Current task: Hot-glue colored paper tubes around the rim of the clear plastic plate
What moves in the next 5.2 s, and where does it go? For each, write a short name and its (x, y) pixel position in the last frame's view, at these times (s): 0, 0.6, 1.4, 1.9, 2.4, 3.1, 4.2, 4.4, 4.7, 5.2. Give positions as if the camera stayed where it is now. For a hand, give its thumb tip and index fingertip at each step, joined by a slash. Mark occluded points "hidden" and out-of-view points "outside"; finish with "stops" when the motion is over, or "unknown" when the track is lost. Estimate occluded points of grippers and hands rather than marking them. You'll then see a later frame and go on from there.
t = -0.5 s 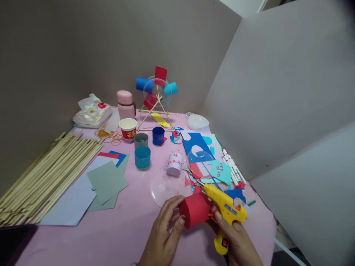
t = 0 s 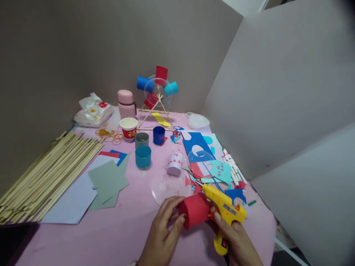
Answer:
yellow hot glue gun: (225, 210) (224, 211) (228, 195) (217, 187) (212, 183) (216, 183) (213, 184) (215, 184) stops
red paper tube: (195, 210) (193, 212) (203, 189) (193, 184) (190, 180) stops
left hand: (182, 215)/(185, 200) (181, 212)/(184, 201) (174, 213)/(182, 203) (165, 217)/(178, 209) (166, 215)/(177, 209) (167, 215)/(176, 209) (171, 211)/(178, 209) stops
right hand: (216, 212)/(211, 205) (216, 214)/(211, 209) (220, 192)/(217, 186) (209, 185)/(207, 182) (204, 184)/(202, 183) (210, 184)/(208, 182) (206, 184)/(205, 180) (207, 184)/(207, 180) stops

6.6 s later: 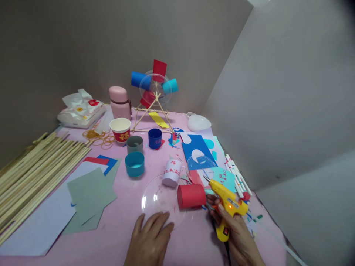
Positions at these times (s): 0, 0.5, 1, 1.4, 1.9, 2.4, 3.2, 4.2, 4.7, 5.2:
yellow hot glue gun: (228, 205) (221, 200) (231, 204) (226, 209) (213, 200) (212, 202) (214, 203) (215, 203) (216, 204) (218, 205)
red paper tube: (191, 196) (191, 196) (191, 196) (191, 196) (182, 200) (185, 195) (185, 202) (186, 200) stops
clear plastic plate: (164, 201) (164, 201) (162, 203) (155, 209) stops
left hand: (164, 233)/(174, 226) (162, 234)/(173, 226) (153, 234)/(171, 224) (145, 247)/(164, 233) (149, 245)/(163, 236) (149, 246)/(164, 235) (151, 246)/(164, 236) (152, 245)/(164, 235) (156, 243)/(165, 235) (156, 241)/(165, 234)
right hand: (218, 203)/(216, 199) (211, 199)/(209, 194) (221, 202)/(217, 198) (214, 209)/(212, 202) (202, 199)/(201, 195) (202, 202)/(200, 197) (204, 203)/(203, 198) (205, 202)/(203, 198) (206, 205)/(205, 200) (209, 205)/(207, 200)

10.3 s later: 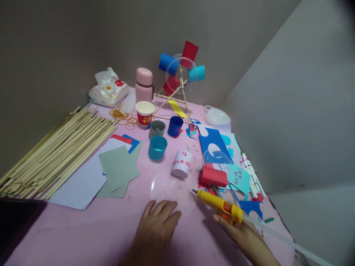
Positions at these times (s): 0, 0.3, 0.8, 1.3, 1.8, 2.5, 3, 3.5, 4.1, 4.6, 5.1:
yellow hot glue gun: (223, 208) (256, 196) (245, 188) (242, 198) (234, 198) (233, 196) (233, 196) (234, 195) (232, 195) stops
red paper tube: (214, 177) (214, 177) (214, 177) (207, 189) (202, 190) (202, 189) stops
right hand: (217, 216)/(219, 211) (236, 190)/(242, 190) (227, 184)/(233, 184) (226, 198)/(229, 194) (219, 198)/(223, 195) (218, 195)/(222, 192) (218, 195)/(222, 193) (218, 194)/(222, 192) (217, 194)/(221, 192) stops

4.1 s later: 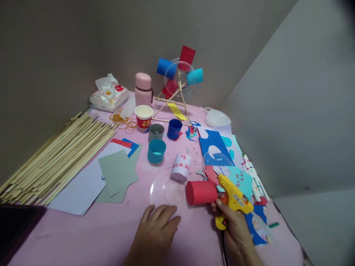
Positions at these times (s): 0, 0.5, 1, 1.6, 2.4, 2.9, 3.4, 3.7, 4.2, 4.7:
yellow hot glue gun: (233, 199) (232, 199) (231, 198) (231, 199) (237, 200) (249, 209) (260, 226) (260, 233) (261, 241) (260, 242)
left hand: (171, 222)/(179, 221) (171, 221)/(179, 220) (172, 221)/(180, 221) (172, 222)/(180, 221) (172, 221)/(180, 221) (170, 222)/(182, 218) (173, 220)/(180, 214) (174, 221)/(181, 215) (180, 221)/(189, 218) (183, 217)/(191, 214)
right hand: (217, 198)/(221, 196) (216, 198)/(220, 194) (215, 198)/(220, 194) (215, 198)/(220, 194) (221, 197)/(225, 194) (232, 205)/(235, 202) (242, 223)/(242, 218) (242, 228)/(241, 222) (245, 239)/(241, 230) (244, 239)/(241, 230)

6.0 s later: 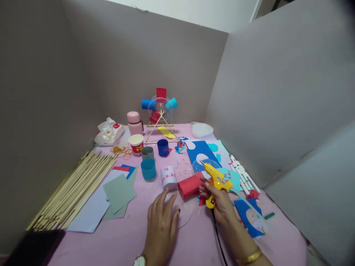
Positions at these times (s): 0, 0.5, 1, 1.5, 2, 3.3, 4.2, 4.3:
left hand: (173, 211)/(176, 195) (173, 217)/(176, 205) (174, 217)/(177, 205) (179, 207)/(182, 198) stops

